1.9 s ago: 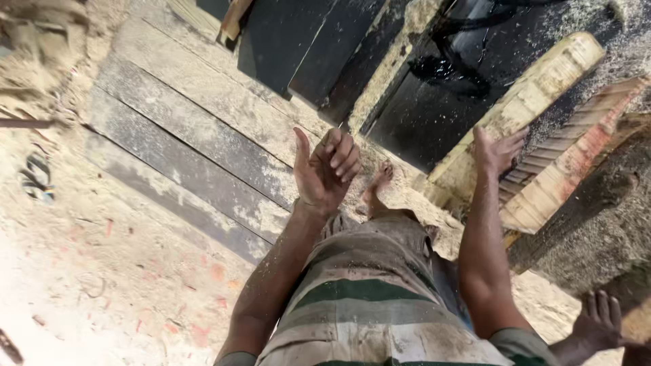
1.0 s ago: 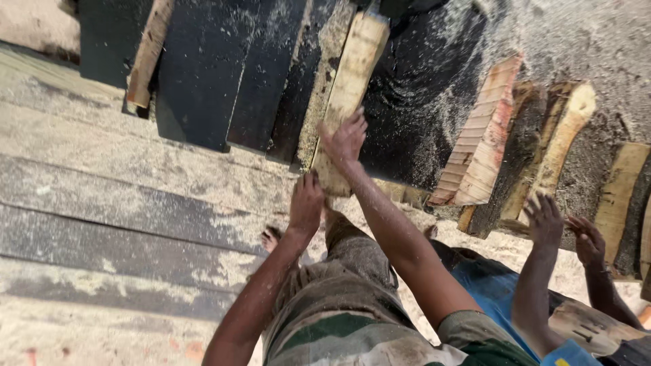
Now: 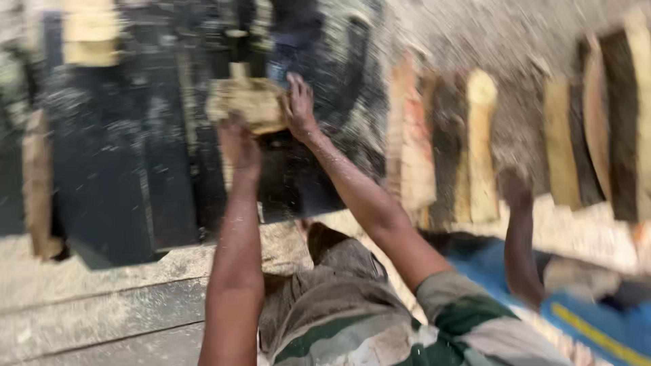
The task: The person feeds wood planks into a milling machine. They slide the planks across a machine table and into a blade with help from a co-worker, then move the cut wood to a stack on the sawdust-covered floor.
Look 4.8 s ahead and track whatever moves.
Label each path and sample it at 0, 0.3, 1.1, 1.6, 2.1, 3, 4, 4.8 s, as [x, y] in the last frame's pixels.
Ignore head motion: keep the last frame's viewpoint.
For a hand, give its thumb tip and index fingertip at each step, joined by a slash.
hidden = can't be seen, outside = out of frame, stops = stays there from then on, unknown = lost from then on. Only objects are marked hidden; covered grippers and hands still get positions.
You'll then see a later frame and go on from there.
short pale wood plank: [249, 104] [290, 154] [290, 154] [290, 154] [376, 129] [235, 190] [244, 113] [303, 96]
tapered reddish wood slab: [409, 137] [408, 137] [257, 159] [254, 125] [254, 107] hidden [344, 88] [252, 149]
left hand: [245, 123]/[245, 102] [269, 182]/[266, 171] [268, 234]/[254, 217] [256, 180]/[244, 156] [257, 129]/[222, 105] [276, 245]/[274, 233] [249, 124]/[227, 107] [260, 212]/[249, 199]
right hand: [270, 92]/[287, 67] [386, 142]/[434, 119] [232, 176]/[277, 139] [274, 126]/[277, 118] [363, 122]/[400, 99] [221, 168]/[264, 134] [329, 103]/[375, 69] [226, 168]/[268, 127]

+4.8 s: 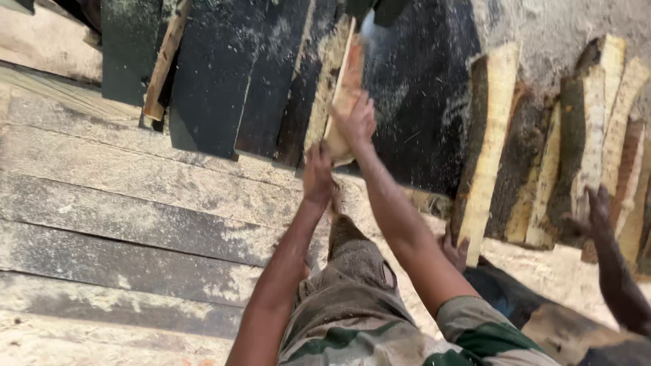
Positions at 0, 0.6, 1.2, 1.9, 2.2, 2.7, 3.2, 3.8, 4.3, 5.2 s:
short pale wood plank: [412, 56] [452, 58] [385, 141] [347, 84] [351, 63] [357, 50] [362, 29] hidden hidden hidden
tapered reddish wood slab: [346, 94] [361, 53] [366, 41] hidden hidden hidden hidden hidden hidden hidden
long yellow plank with bark edge: [488, 147] [488, 147] [488, 147] [488, 147] [488, 147] [479, 146] [410, 157] [340, 156] [341, 112] [346, 88]
left hand: [330, 155]/[326, 139] [350, 60]/[349, 38] [339, 221]/[345, 191] [329, 153]/[326, 129] [341, 101]/[335, 70] [352, 96]/[352, 68] [376, 248]/[345, 209] [308, 244]/[314, 246] [318, 174]/[319, 193] [328, 146]/[335, 125]
right hand: [319, 101]/[368, 78] [400, 20]/[399, 28] [360, 165]/[390, 149] [335, 87]/[352, 72] [362, 60]/[364, 53] [459, 160]/[508, 148] [400, 178]/[414, 179] [311, 205]/[353, 182] [314, 128]/[363, 106] [350, 106]/[361, 94]

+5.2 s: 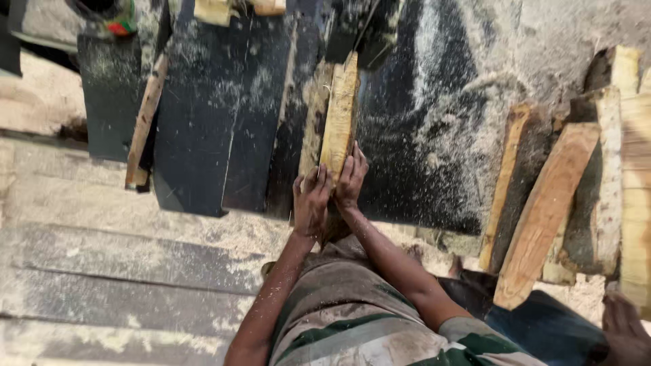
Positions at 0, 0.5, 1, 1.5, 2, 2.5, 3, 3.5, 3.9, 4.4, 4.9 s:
long yellow plank with bark edge: [339, 122] [335, 96] [351, 72] [387, 79] [424, 86] [461, 94] [407, 155] [330, 169] [334, 137] [336, 125] [332, 96]
orange-brown wood plank: [547, 213] [547, 213] [535, 218] [346, 203] [334, 119] [340, 90] [341, 84] hidden hidden hidden hidden
left hand: [323, 190]/[329, 167] [338, 158]/[339, 141] [308, 303]/[308, 294] [318, 261]/[331, 277] [332, 204]/[308, 184] [347, 127]/[320, 97] [377, 268]/[346, 233] [314, 275]/[311, 274] [328, 221]/[299, 220] [322, 230]/[321, 212] [338, 139]/[342, 123]
right hand: [342, 150]/[353, 134] [384, 115]/[407, 92] [497, 227]/[547, 221] [327, 215]/[363, 205] [318, 120]/[354, 117] [422, 91]/[471, 77] [365, 193]/[413, 192] [303, 204]/[339, 185] [311, 144]/[351, 127] [308, 166]/[345, 148] [355, 118]/[392, 88]

